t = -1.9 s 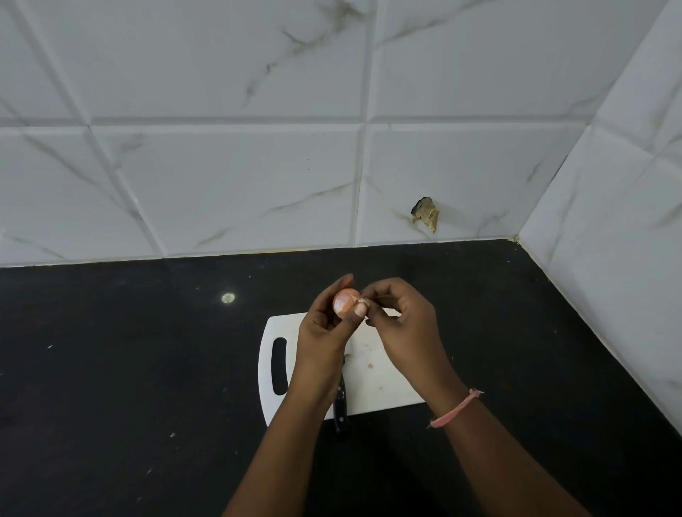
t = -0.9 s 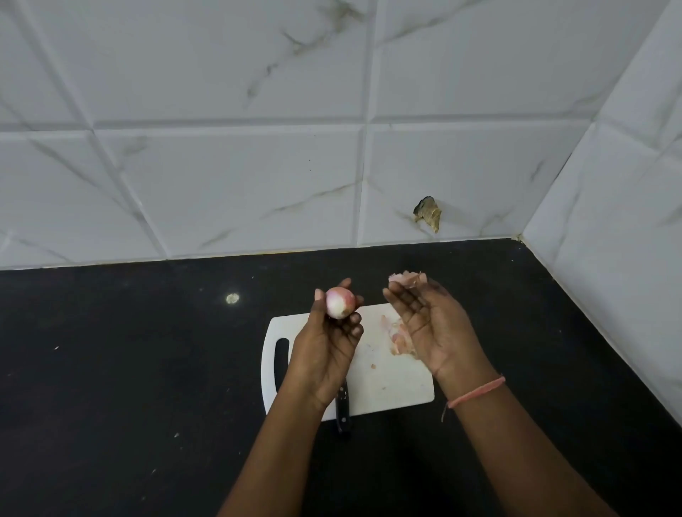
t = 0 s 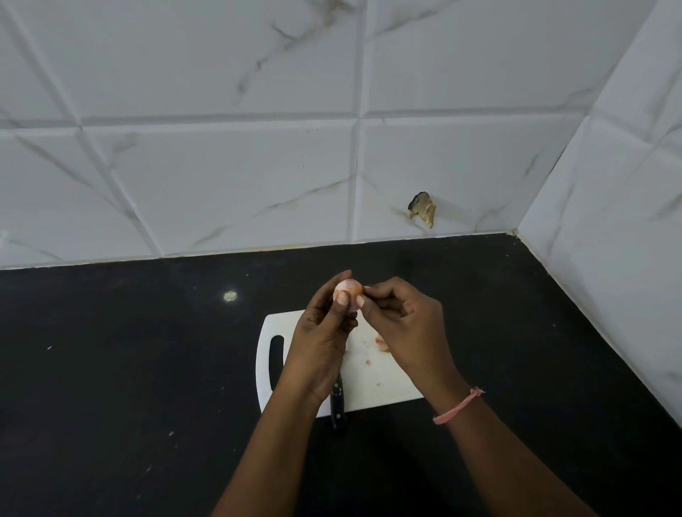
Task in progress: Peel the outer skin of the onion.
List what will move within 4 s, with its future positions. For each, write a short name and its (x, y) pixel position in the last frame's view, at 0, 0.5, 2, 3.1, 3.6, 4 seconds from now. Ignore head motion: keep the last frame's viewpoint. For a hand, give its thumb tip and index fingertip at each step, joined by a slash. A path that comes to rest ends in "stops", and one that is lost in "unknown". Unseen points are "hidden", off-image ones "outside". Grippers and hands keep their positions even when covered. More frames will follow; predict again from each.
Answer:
left hand: (345, 297)/(353, 279) (344, 296)/(351, 278) (333, 292)/(353, 284) (340, 292)/(355, 289) (364, 299)/(355, 280) (364, 302)/(356, 281)
right hand: (359, 302)/(363, 295) (361, 296)/(365, 296) (374, 286)/(375, 287) (368, 302)/(370, 294) (396, 293)/(397, 289) (370, 302)/(367, 286)

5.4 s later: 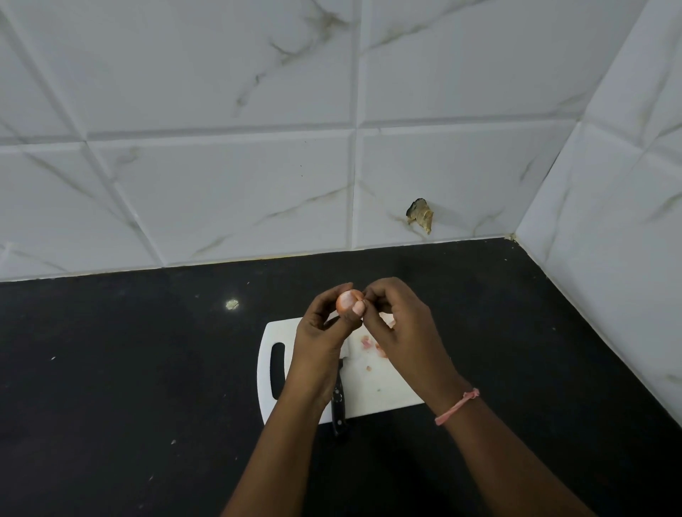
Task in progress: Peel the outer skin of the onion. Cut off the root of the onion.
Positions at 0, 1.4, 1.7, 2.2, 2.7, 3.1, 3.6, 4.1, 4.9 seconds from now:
small pink onion: (350, 304) (354, 313) (354, 318) (328, 328) (313, 359) (314, 359) (314, 357) (360, 347) (364, 347)
black-handled kitchen knife: (340, 369) (340, 369) (340, 369) (340, 369) (340, 377) (427, 379) (396, 401) (413, 372) (390, 349)
pile of onion peels: (378, 348) (378, 348) (378, 348) (378, 348) (378, 348) (433, 348) (437, 340) stops
left hand: (363, 307)/(355, 288) (349, 306)/(362, 296) (344, 308)/(362, 300) (318, 317)/(334, 318) (321, 356)/(309, 349) (321, 352)/(308, 349) (321, 350)/(308, 350) (375, 355)/(354, 336) (372, 360)/(364, 343)
right hand: (359, 304)/(365, 302) (361, 302)/(360, 296) (400, 285)/(393, 284) (390, 322)/(390, 308) (344, 389)/(347, 358) (423, 385)/(428, 355) (396, 398)/(396, 391) (407, 369)/(413, 369) (386, 363)/(396, 362)

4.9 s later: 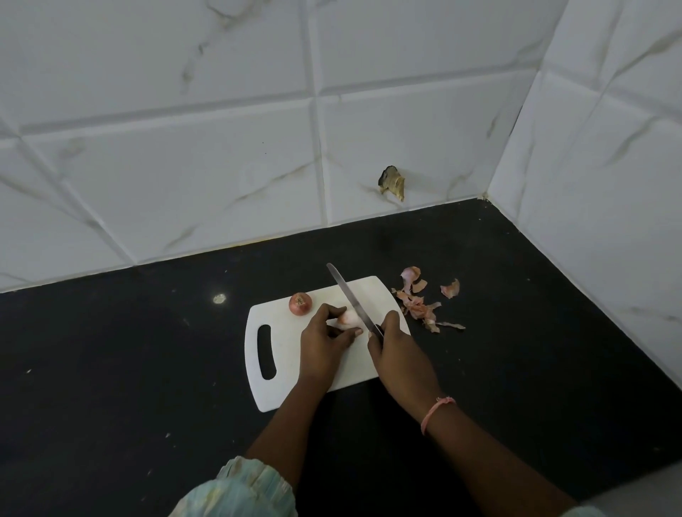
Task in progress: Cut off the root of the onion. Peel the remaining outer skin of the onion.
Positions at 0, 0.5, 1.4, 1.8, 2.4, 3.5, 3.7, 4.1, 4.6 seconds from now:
small pink onion: (348, 319) (350, 318) (339, 315) (333, 315) (333, 323) stops
black-handled kitchen knife: (360, 310) (360, 308) (407, 294) (377, 314) (327, 331) stops
left hand: (358, 331)/(348, 315) (358, 331)/(348, 317) (347, 319)/(328, 306) (322, 309)/(333, 306) (316, 308)/(341, 317) (315, 308)/(343, 321) (313, 308)/(343, 323) (310, 308)/(340, 322) (310, 310)/(339, 319)
right hand: (370, 331)/(380, 329) (369, 327)/(378, 320) (409, 316)/(416, 309) (382, 333)/(389, 328) (355, 318)/(349, 310) (334, 322)/(343, 324) (339, 321)/(342, 323) (345, 313)/(339, 316) (334, 319)/(339, 321)

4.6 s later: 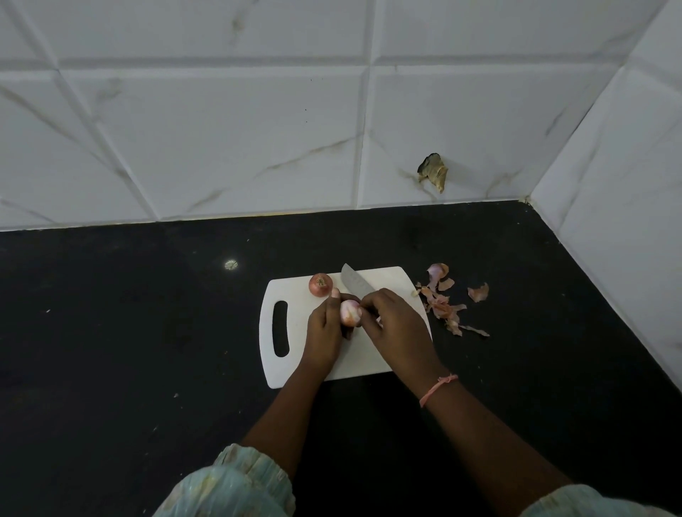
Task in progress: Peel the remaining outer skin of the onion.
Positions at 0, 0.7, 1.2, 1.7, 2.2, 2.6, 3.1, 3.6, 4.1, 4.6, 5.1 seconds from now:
small pink onion: (351, 312) (355, 308) (356, 306) (356, 302) (357, 308) (358, 306) (359, 306) (363, 306) (358, 310) (351, 303) (342, 297)
left hand: (332, 293)/(360, 307) (347, 290)/(366, 310) (344, 293)/(364, 300) (349, 304)/(355, 291) (350, 297)/(361, 300) (355, 304)/(360, 293) (357, 301)/(364, 292) (365, 317)/(358, 292) (360, 328)/(355, 305) (352, 308)/(347, 290) (329, 290)/(357, 294)
right hand: (357, 307)/(361, 309) (356, 298)/(361, 299) (363, 294)/(363, 297) (353, 307)/(360, 290) (364, 297)/(361, 294) (381, 287)/(381, 285) (376, 286)/(376, 286) (402, 283)/(400, 282) (390, 284)/(391, 281) (413, 303)/(405, 284) (407, 290)/(407, 280)

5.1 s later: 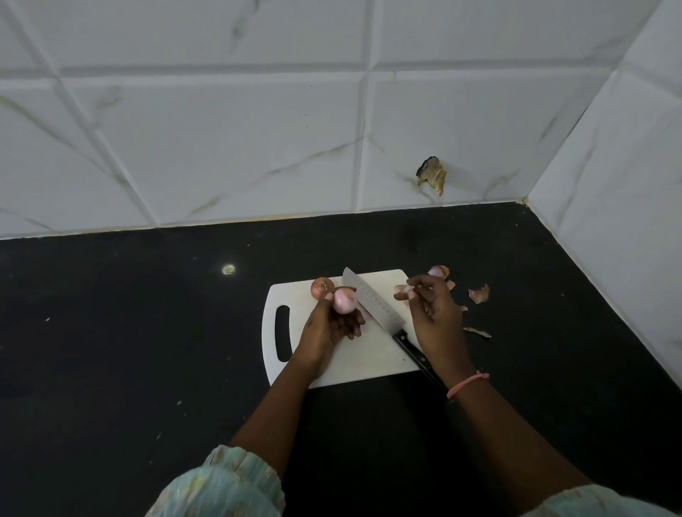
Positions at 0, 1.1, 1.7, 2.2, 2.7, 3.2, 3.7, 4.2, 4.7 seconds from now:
small pink onion: (344, 301) (354, 306) (356, 308) (356, 311) (353, 309) (351, 310) (346, 309) stops
left hand: (332, 294)/(359, 298) (347, 295)/(357, 300) (345, 294)/(362, 313) (345, 294)/(359, 318) (341, 293)/(362, 318) (339, 291)/(360, 321) (330, 291)/(358, 318) stops
right hand: (410, 293)/(409, 283) (358, 317)/(361, 288) (368, 303)/(366, 296) (366, 302)/(365, 300) (361, 306)/(360, 298) (362, 301)/(364, 301) (358, 297)/(359, 293) (349, 302)/(352, 304) (353, 305)/(346, 298)

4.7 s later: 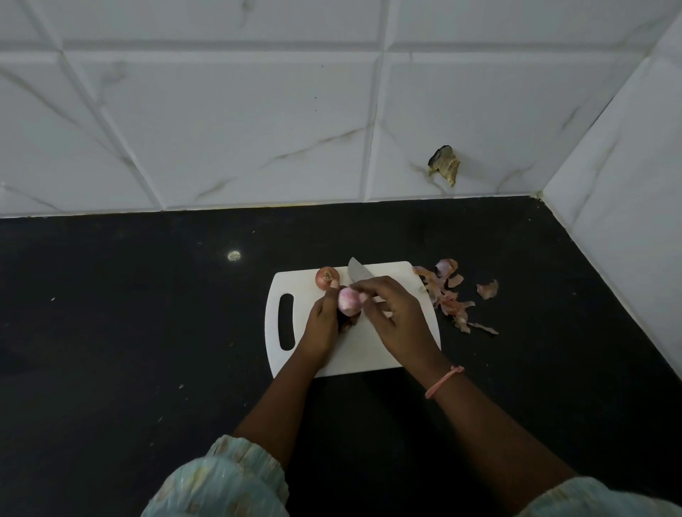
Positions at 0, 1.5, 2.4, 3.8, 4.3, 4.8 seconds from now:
left hand: (333, 283)/(360, 314) (342, 277)/(369, 295) (336, 279)/(367, 296) (338, 279)/(371, 288) (349, 287)/(362, 290) (350, 299)/(362, 289)
right hand: (358, 296)/(351, 289) (359, 294)/(357, 294) (350, 296)/(347, 291) (348, 294)/(352, 288) (362, 291)/(360, 289) (370, 283)/(366, 285)

